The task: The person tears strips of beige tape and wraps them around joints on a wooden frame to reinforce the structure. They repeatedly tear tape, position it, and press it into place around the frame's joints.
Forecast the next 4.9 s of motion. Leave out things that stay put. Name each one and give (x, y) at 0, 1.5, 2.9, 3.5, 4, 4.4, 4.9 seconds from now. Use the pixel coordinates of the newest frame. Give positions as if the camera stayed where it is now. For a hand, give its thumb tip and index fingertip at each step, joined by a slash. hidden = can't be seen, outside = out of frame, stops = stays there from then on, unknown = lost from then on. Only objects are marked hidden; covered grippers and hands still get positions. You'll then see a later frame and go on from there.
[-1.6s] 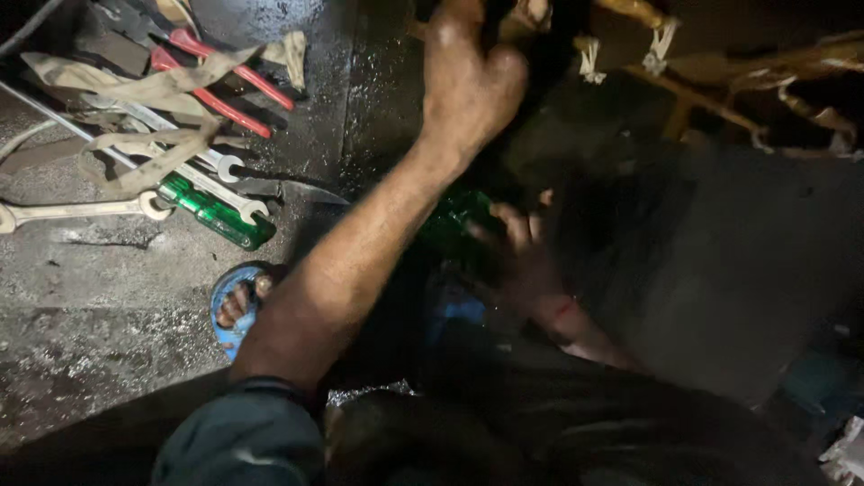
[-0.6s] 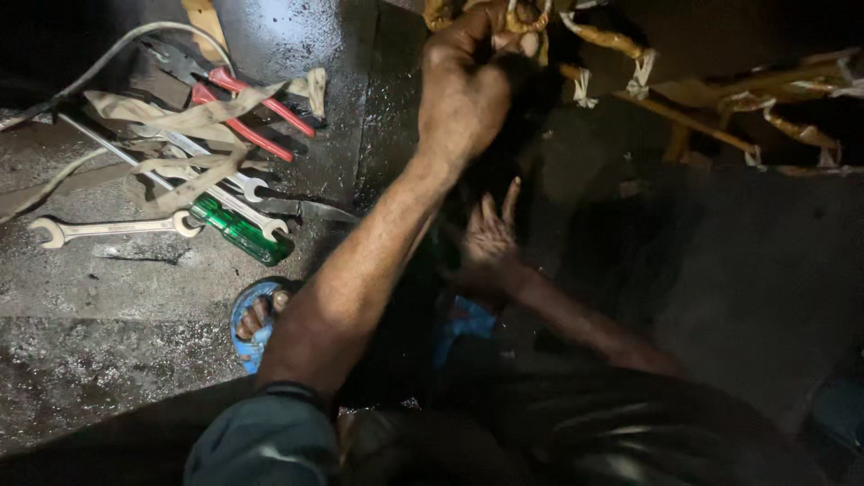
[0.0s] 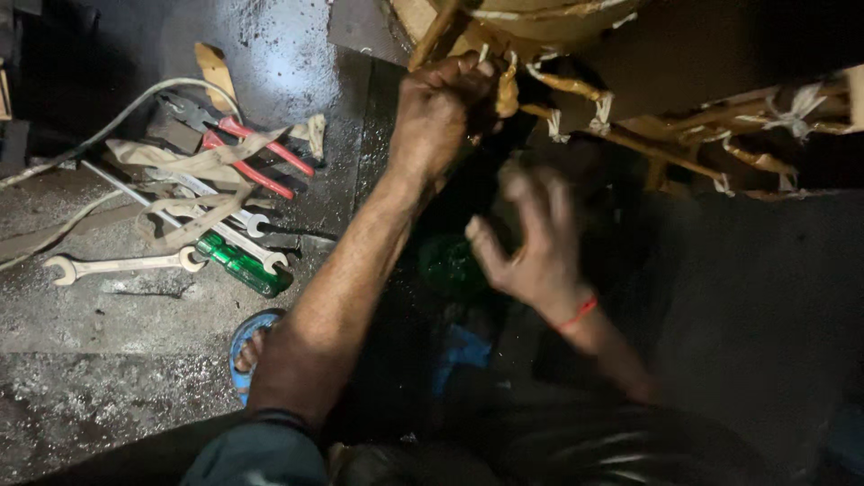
left hand: (473, 75)/(489, 92) (477, 61)/(498, 60) (469, 71)/(484, 64) (490, 92)/(488, 65) (465, 109)/(474, 80) (460, 124)/(461, 93) (490, 65)/(484, 85)
right hand: (475, 232)/(506, 181) (472, 131)/(495, 71) (510, 89)/(493, 71) (491, 58)/(529, 38) (479, 124)/(469, 77) (473, 136)/(459, 32) (514, 139)/(527, 105)

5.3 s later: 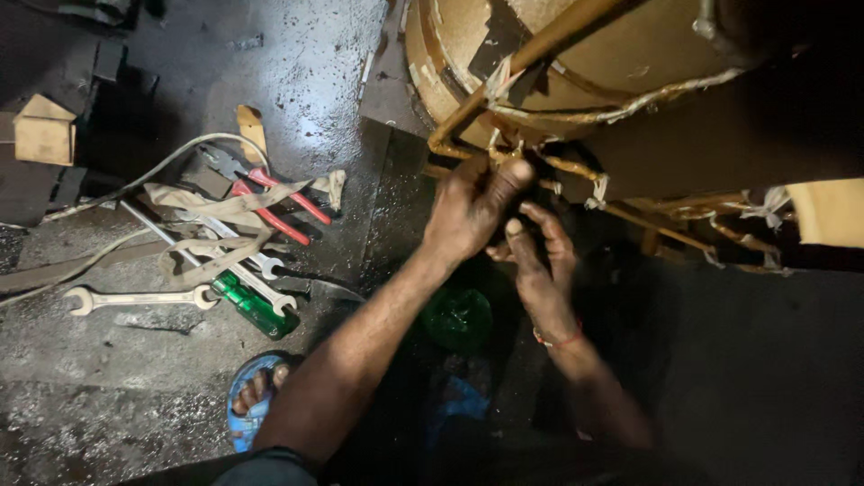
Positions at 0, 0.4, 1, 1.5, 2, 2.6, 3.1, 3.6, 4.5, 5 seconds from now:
long beige paper tape strip: hidden hidden outside outside outside outside (354, 483) (366, 442) stops
left hand: (521, 180)/(504, 179) (493, 168)/(490, 167) (459, 152)/(461, 154) (231, 309)/(194, 272) (247, 356)/(238, 346) (241, 363)/(245, 354) (325, 411)/(321, 410) outside (363, 441)/(334, 479) (351, 465)/(351, 474)
right hand: (513, 230)/(516, 211) (491, 296)/(494, 273) (456, 324)/(458, 294) outside/(324, 440) outside outside (381, 362)/(382, 357) (413, 314)/(399, 308) (413, 347)/(412, 336) (429, 345)/(436, 337)

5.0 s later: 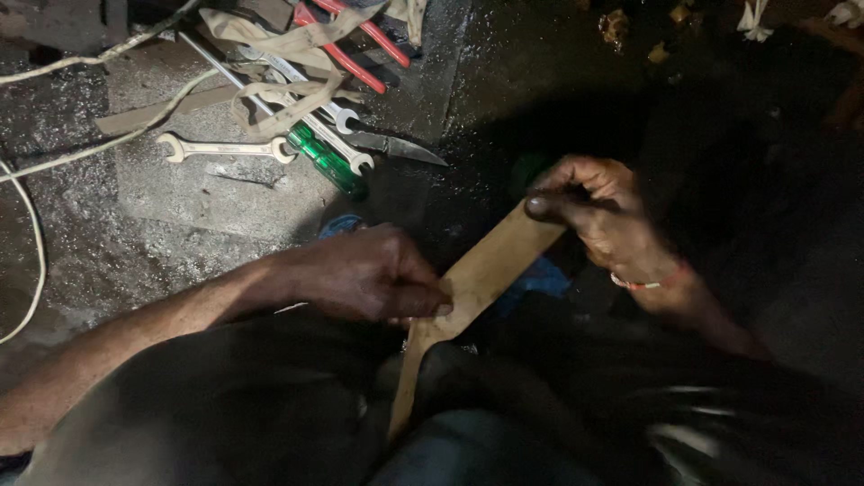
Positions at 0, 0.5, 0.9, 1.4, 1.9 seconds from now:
long beige paper tape strip: (456, 300) (422, 344) stops
short beige paper tape piece: hidden (520, 206) (496, 176) (496, 194) (496, 201)
left hand: (438, 315)/(438, 323) (481, 222)/(475, 147) (449, 172)/(463, 173) (423, 189)/(433, 183) (430, 195)/(441, 188)
right hand: (536, 205)/(545, 196) (542, 190)/(550, 175) (556, 179)/(554, 159) (584, 193)/(573, 195) (574, 211)/(569, 204)

